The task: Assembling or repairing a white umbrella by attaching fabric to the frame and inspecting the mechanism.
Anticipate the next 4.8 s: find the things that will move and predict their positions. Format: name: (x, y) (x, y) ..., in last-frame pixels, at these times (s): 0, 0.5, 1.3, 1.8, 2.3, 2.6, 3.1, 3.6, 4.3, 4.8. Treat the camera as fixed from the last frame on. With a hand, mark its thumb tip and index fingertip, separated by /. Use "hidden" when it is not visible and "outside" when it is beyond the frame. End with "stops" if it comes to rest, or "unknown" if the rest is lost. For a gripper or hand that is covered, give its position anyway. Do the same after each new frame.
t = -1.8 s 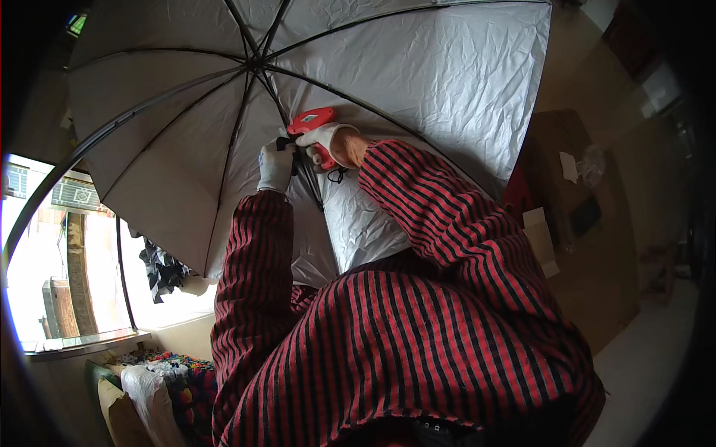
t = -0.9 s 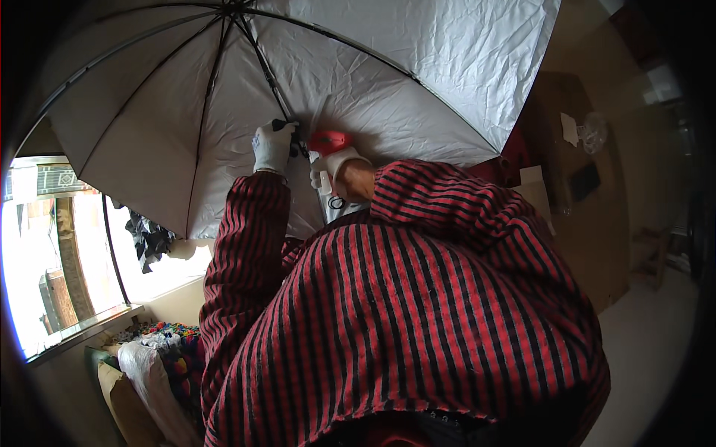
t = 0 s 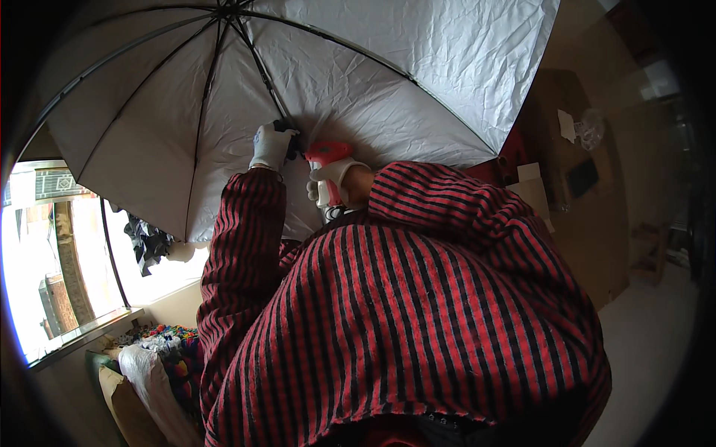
gray umbrella with silver lining: (274, 84) (272, 84) (270, 82) (270, 82) (267, 65) (264, 57) (290, 36) (290, 36) (282, 16) (209, 26)
red tagging gun: (329, 161) (331, 158) (332, 154) (331, 151) (330, 153) (342, 152) (567, 69) hidden hidden hidden
left hand: (295, 129)/(293, 132) (293, 128)/(293, 130) (294, 123)/(294, 129) (296, 122)/(294, 131) (294, 124)/(295, 130) (294, 128)/(296, 131) (282, 113)/(278, 103) (265, 66)/(274, 62) outside/(270, 7) (218, 16)/(213, 20)
right hand: (311, 174)/(312, 176) (314, 172)/(313, 175) (317, 166)/(317, 169) (315, 168)/(320, 169) (311, 167)/(313, 171) (328, 164)/(329, 169) (548, 63)/(534, 57) (492, 171)/(502, 164) (495, 186)/(506, 178) (498, 192)/(509, 182)

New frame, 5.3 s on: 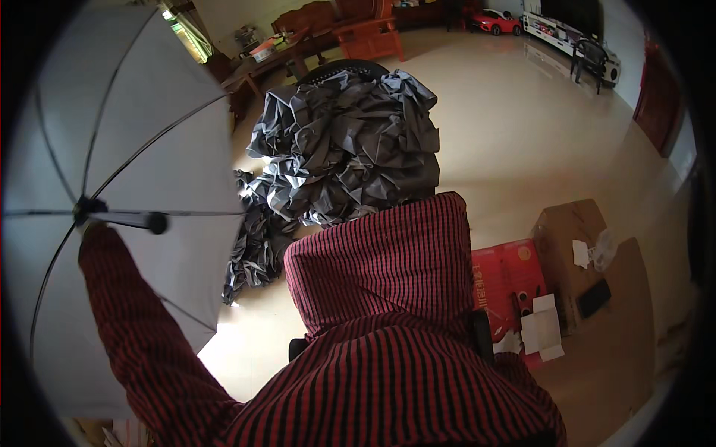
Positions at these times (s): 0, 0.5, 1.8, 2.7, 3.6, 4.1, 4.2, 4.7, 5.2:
gray umbrella with silver lining: (112, 212) (105, 271) (122, 276) (138, 278) (148, 274) (186, 276) (201, 281) (223, 263) (220, 301)
left hand: (105, 193)/(105, 197) (82, 276)/(87, 274) (114, 272)/(121, 276) (128, 282)/(137, 283) (146, 284)/(151, 285) (201, 294)/(209, 295) (207, 296)/(215, 297) (263, 339)/(272, 340) (214, 332)/(217, 319)
right hand: (504, 348)/(518, 337) (505, 347)/(513, 340) (259, 269)/(265, 276) (252, 338)/(262, 346) (267, 329)/(276, 344) (297, 336)/(297, 336) (296, 334)/(297, 336) (318, 315)/(306, 312) (309, 332)/(313, 331)

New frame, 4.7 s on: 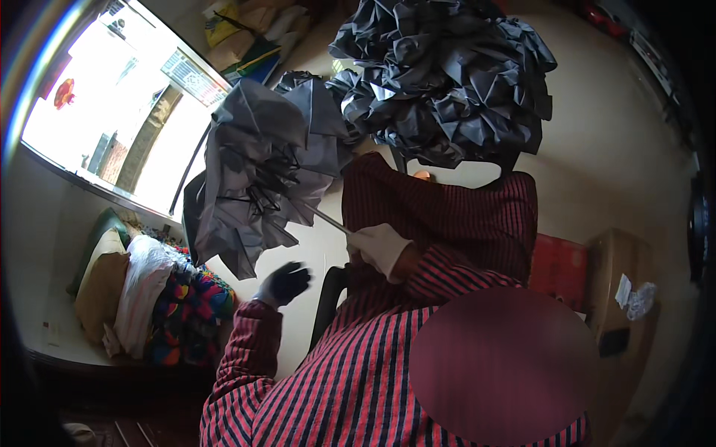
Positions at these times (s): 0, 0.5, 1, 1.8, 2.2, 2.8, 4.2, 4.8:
gray umbrella with silver lining: (263, 173) (251, 217) (253, 202) (285, 169) (330, 166) (306, 226) (290, 86) (291, 105)
left hand: (289, 263)/(300, 265) (234, 249)/(240, 233) (254, 231)/(272, 218) (279, 204)/(295, 197) (299, 208)/(314, 186) (321, 259)/(319, 248) (247, 90)/(243, 94) (342, 178)/(345, 179)
right hand: (368, 255)/(354, 248) (351, 271)/(355, 270) (348, 275)/(357, 270) (320, 230)/(323, 187) (315, 220)/(309, 181) (372, 213)/(369, 195) (461, 232)/(460, 219) (440, 239)/(439, 230)

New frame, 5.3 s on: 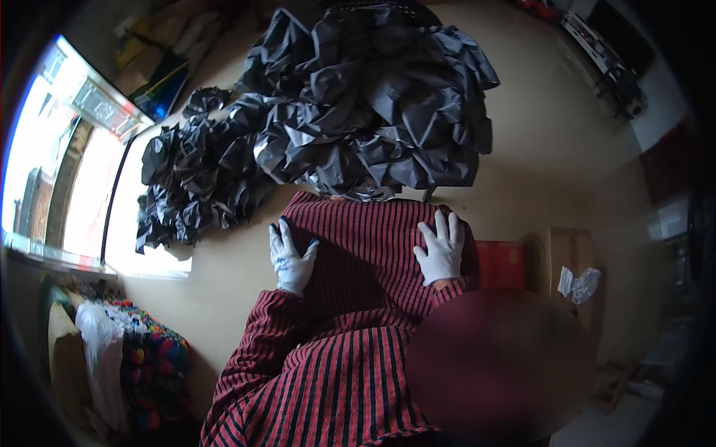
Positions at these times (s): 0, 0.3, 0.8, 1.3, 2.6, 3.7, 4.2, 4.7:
gray umbrella with silver lining: hidden hidden hidden hidden (329, 35) (328, 49) (386, 169) (424, 190)
left hand: (314, 243)/(281, 219) (314, 243)/(290, 216) (321, 228)/(312, 210) (298, 197)/(278, 174) (348, 52)/(309, 22) outside outside (397, 95)/(436, 67)
right hand: (421, 245)/(425, 227) (432, 229)/(433, 217) (429, 211)/(429, 212) (426, 208)/(428, 207) (422, 209)/(425, 209) (423, 210)/(428, 210) (408, 216)/(412, 195) (398, 202)/(389, 222)

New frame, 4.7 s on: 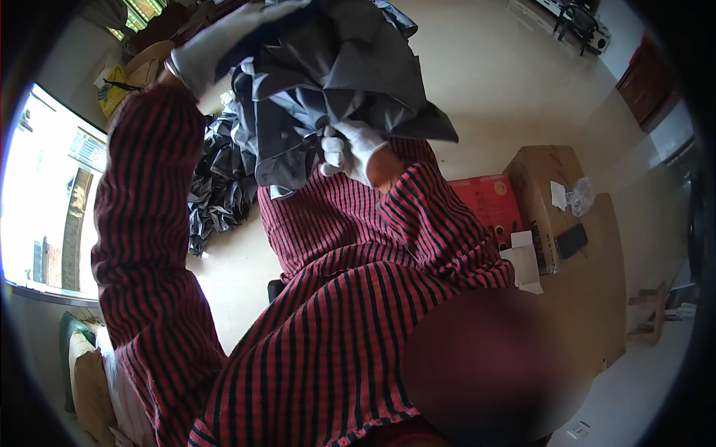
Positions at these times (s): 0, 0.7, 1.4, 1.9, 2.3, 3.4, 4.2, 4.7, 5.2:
gray umbrella with silver lining: (333, 89) (360, 101) (305, 97) (304, 105) (325, 98) (313, 111) (340, 107) (266, 172) (245, 192)
left hand: (272, 29)/(293, 9) (308, 131)/(308, 130) (217, 187)/(219, 176) (297, 148)/(299, 124) (302, 124)/(302, 111) (307, 135)/(304, 120) (201, 201)/(201, 189) (288, 208)/(301, 198) (225, 201)/(236, 195)
right hand: (334, 118)/(329, 133) (346, 163)/(350, 178) (349, 118)/(349, 133) (327, 130)/(324, 151) (355, 130)/(350, 144) (356, 150)/(342, 171) (347, 151)/(345, 163) (311, 203)/(310, 184) (269, 226)/(282, 219)

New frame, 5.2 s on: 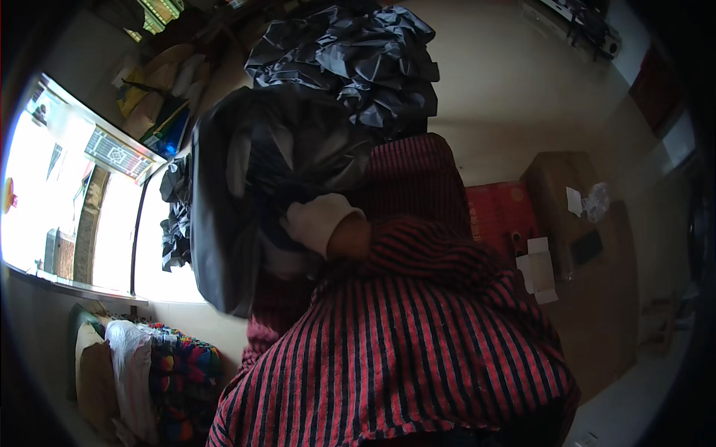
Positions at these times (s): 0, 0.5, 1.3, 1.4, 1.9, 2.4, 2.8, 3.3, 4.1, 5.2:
gray umbrella with silver lining: (268, 190) (241, 240) (144, 117) (153, 159) (146, 141) (166, 159) (125, 150) (119, 137) (87, 139) (75, 140)
left hand: (247, 199)/(258, 193) (216, 195)/(225, 197) (157, 133)/(167, 126) (188, 164)/(196, 159) (166, 142)/(175, 139) (199, 162)/(209, 162) (154, 153)/(165, 148) (149, 125)/(158, 125) (116, 117)/(130, 115) (99, 124)/(116, 119)
right hand: (292, 225)/(305, 218) (297, 237)/(298, 245) (272, 240)/(279, 250) (289, 250)/(292, 246) (266, 241)/(277, 254) (292, 241)/(302, 255) (256, 230)/(275, 250) (270, 214)/(298, 239) (285, 212)/(308, 235) (282, 229)/(302, 247)

